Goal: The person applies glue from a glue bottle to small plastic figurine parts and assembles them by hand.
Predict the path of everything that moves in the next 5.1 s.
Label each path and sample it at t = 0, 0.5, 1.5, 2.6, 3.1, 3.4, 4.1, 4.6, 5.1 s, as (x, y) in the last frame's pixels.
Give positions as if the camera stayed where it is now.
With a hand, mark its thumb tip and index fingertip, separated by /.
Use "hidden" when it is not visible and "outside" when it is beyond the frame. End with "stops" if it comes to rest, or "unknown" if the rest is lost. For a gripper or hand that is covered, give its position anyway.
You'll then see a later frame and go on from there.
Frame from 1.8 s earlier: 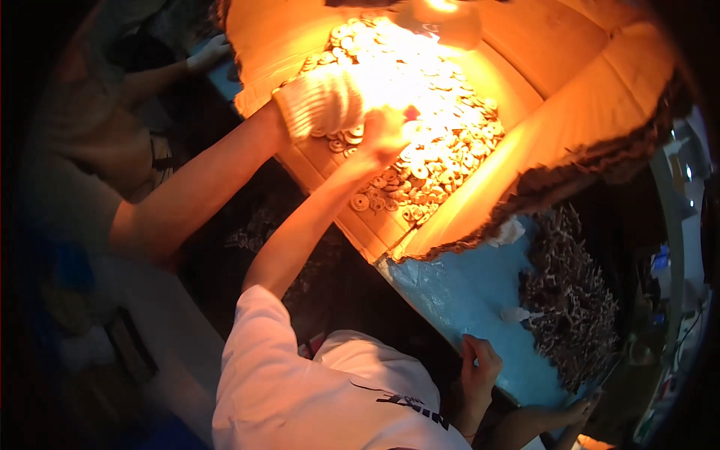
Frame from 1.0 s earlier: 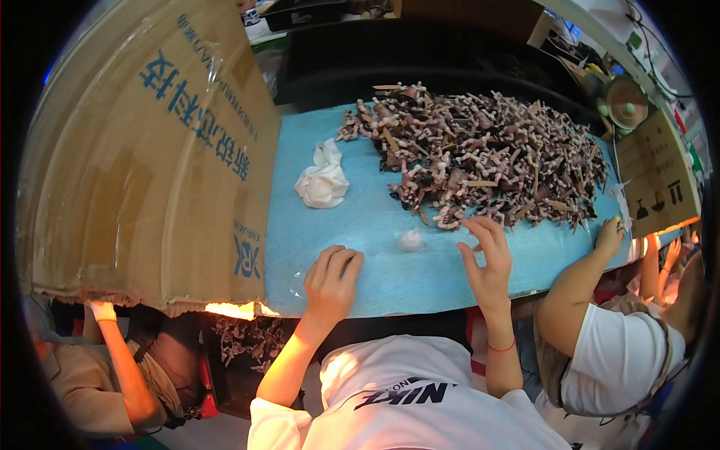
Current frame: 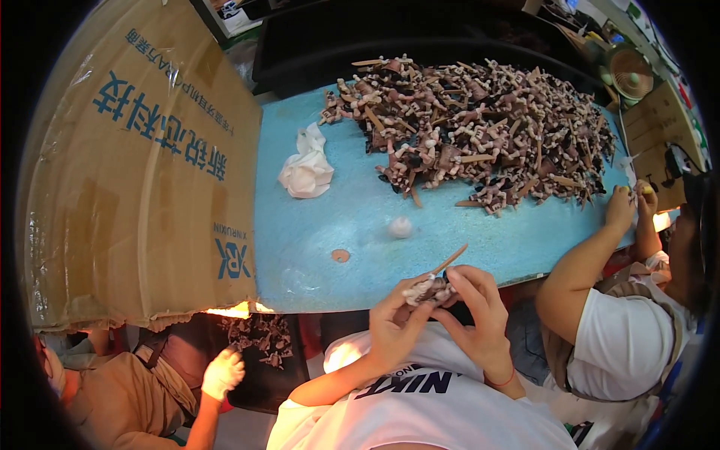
translucent glue bottle: (399, 227) (402, 226) (480, 326) (471, 332) (479, 325) (473, 328) (477, 327) (478, 328) (478, 333)
plastic figurine with sword: (430, 291) (378, 310) (378, 288) (377, 288) (378, 291) stops
left hand: (428, 309)/(426, 277) (366, 320)/(380, 301) (392, 303)/(372, 278) (391, 304)/(368, 279) (391, 309)/(369, 281) (391, 310)/(367, 283) stops
right hand: (434, 316)/(445, 277) (409, 245)/(412, 218) (478, 357)/(497, 311) (455, 349)/(481, 312) (473, 344)/(491, 306) (455, 346)/(478, 308) (458, 346)/(480, 309) (461, 345)/(481, 310) (465, 352)/(484, 312)

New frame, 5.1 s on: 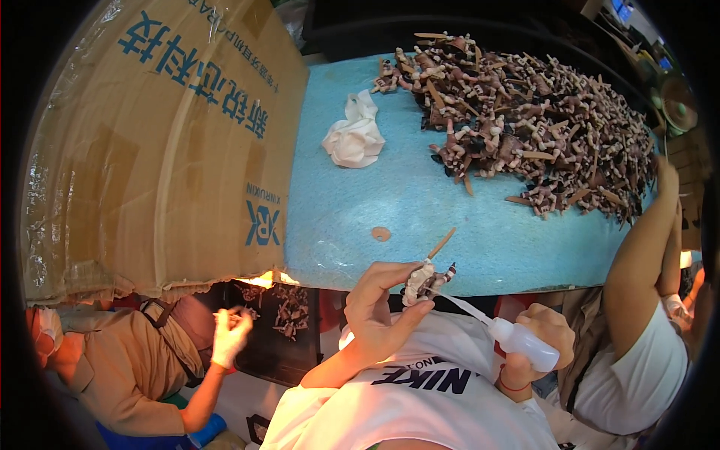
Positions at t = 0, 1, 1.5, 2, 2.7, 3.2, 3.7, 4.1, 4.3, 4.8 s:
translucent glue bottle: (522, 343) (515, 344) (512, 347) (536, 325) (478, 210) (471, 210) stops
plastic figurine with sword: (422, 285) (422, 285) (422, 286) (420, 285) (356, 292) (358, 293) (383, 278) (396, 283) (396, 285) (393, 281)
small tan plastic disc: (381, 233) (381, 233) (381, 233) (381, 233) (381, 233) (395, 258) (414, 294) (413, 289) (411, 289) (406, 290)
left hand: (429, 306)/(414, 271) (430, 309)/(415, 275) (429, 310)/(416, 276) (422, 308)/(408, 277) (344, 309)/(353, 285) (356, 313)/(354, 288) (387, 296)/(370, 272) (390, 296)/(381, 274) (389, 297)/(381, 278) (388, 296)/(379, 269)
right hand: (502, 359)/(526, 319) (487, 362)/(515, 323) (483, 363)/(512, 326) (527, 355)/(542, 311) (472, 221)/(480, 203) (392, 236)/(387, 224) (424, 294)/(418, 279) (421, 292)/(419, 277) (421, 294)/(422, 279) (415, 292)/(421, 280)

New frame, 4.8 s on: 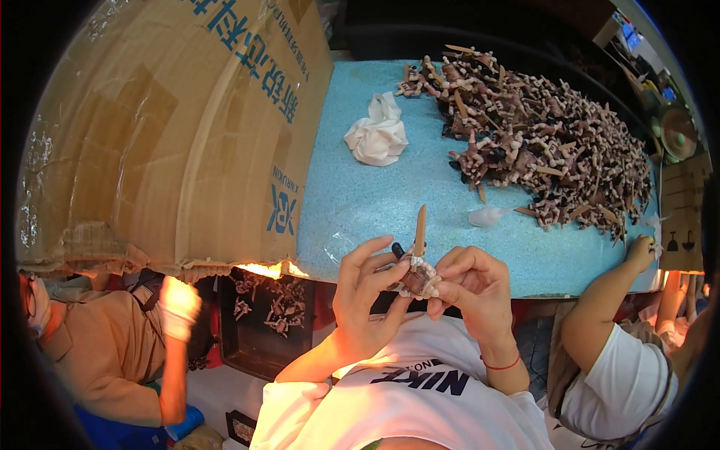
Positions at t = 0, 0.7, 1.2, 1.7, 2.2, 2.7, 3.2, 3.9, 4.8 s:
plastic figurine with sword: (415, 277) (425, 281) (430, 280) (433, 279) (437, 280) (429, 266) (433, 274) (443, 286) (445, 288)
left hand: (406, 292)/(405, 264) (421, 304)/(420, 270) (427, 302)/(425, 268) (426, 302)/(429, 268) (430, 303)/(438, 271) (410, 271)/(429, 244) (389, 261)/(447, 257) (441, 309)/(447, 262) (446, 313)/(452, 267)
right hand: (437, 288)/(443, 278) (445, 299)/(449, 281) (444, 295)/(456, 247) (445, 294)/(457, 246) (448, 296)/(459, 248) (464, 285)/(473, 248) (444, 300)/(463, 266) (460, 310)/(495, 249) (457, 308)/(477, 244)

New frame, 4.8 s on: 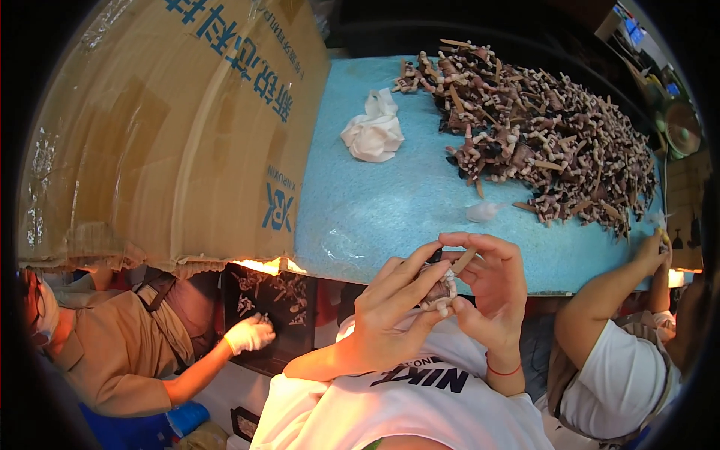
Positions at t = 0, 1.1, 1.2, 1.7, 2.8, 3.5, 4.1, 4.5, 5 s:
plastic figurine with sword: (438, 285) (445, 311) (445, 310) (437, 310) (397, 325) (396, 329) (385, 332) (381, 340) (382, 330)
left hand: (439, 310)/(444, 263) (414, 312)/(449, 276) (411, 311)/(450, 278) (405, 301)/(452, 276) (414, 323)/(445, 286) (410, 327)/(446, 301) (405, 327)/(449, 306) (406, 341)/(445, 320) (403, 318)/(447, 302)
right hand: (450, 304)/(469, 240) (444, 328)/(480, 258) (443, 328)/(474, 264) (438, 319)/(458, 283) (438, 333)/(482, 254) (421, 329)/(447, 283) (420, 334)/(441, 306) (420, 338)/(434, 313) (418, 333)/(438, 297)

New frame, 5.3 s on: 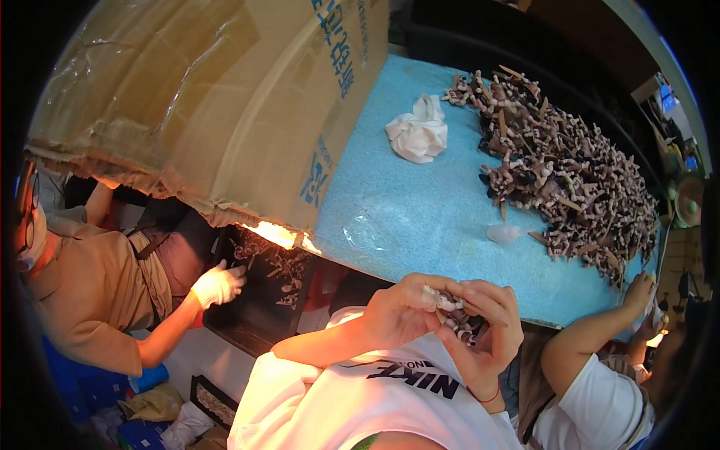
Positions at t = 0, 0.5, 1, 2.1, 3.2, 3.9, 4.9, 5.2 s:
plastic figurine with sword: (453, 313) (456, 305) (448, 309) (286, 280) (258, 305) (258, 305) hidden hidden
left hand: (420, 304)/(465, 300) (425, 287)/(464, 289) (433, 316)/(466, 301) (269, 277)/(289, 276) (451, 223)/(459, 213) (311, 257)/(313, 254) (285, 104)/(290, 97) (292, 94)/(292, 102)
right hand: (433, 331)/(465, 292) (433, 330)/(469, 283) (446, 323)/(467, 284) (437, 310)/(445, 276) (507, 294)/(509, 281) (507, 279)/(504, 267) (461, 288)/(455, 275) (460, 288)/(454, 274)

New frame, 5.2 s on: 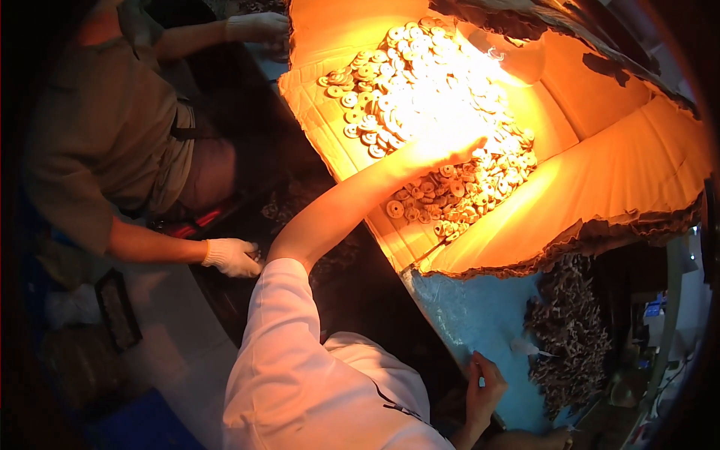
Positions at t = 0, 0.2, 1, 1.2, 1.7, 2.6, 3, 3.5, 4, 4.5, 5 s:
translucent glue bottle: (523, 346) (523, 346) (523, 346) (523, 346) (523, 346) (523, 346) (523, 346) (531, 383) (533, 423) stops
plastic figurine with sword: hidden hidden (545, 369) (545, 369) (541, 369) (483, 388) (480, 365) (485, 355) stops
left hand: (471, 149)/(462, 151) (466, 155)/(458, 157) (471, 316)/(488, 317) (475, 315)/(490, 313) (469, 338)/(487, 342) (476, 397)/(487, 377) (479, 371)/(479, 366) (480, 369)/(486, 350) (486, 364)/(500, 345) stops
right hand: (475, 368)/(477, 357) (473, 366)/(475, 355) (527, 371)/(532, 365) (553, 368)/(561, 361) (527, 377)/(547, 366) (482, 404)/(509, 379) (514, 365)/(534, 355) (517, 383)/(523, 379) (511, 429)/(523, 420) (500, 422)/(520, 417) (500, 423)/(521, 418)

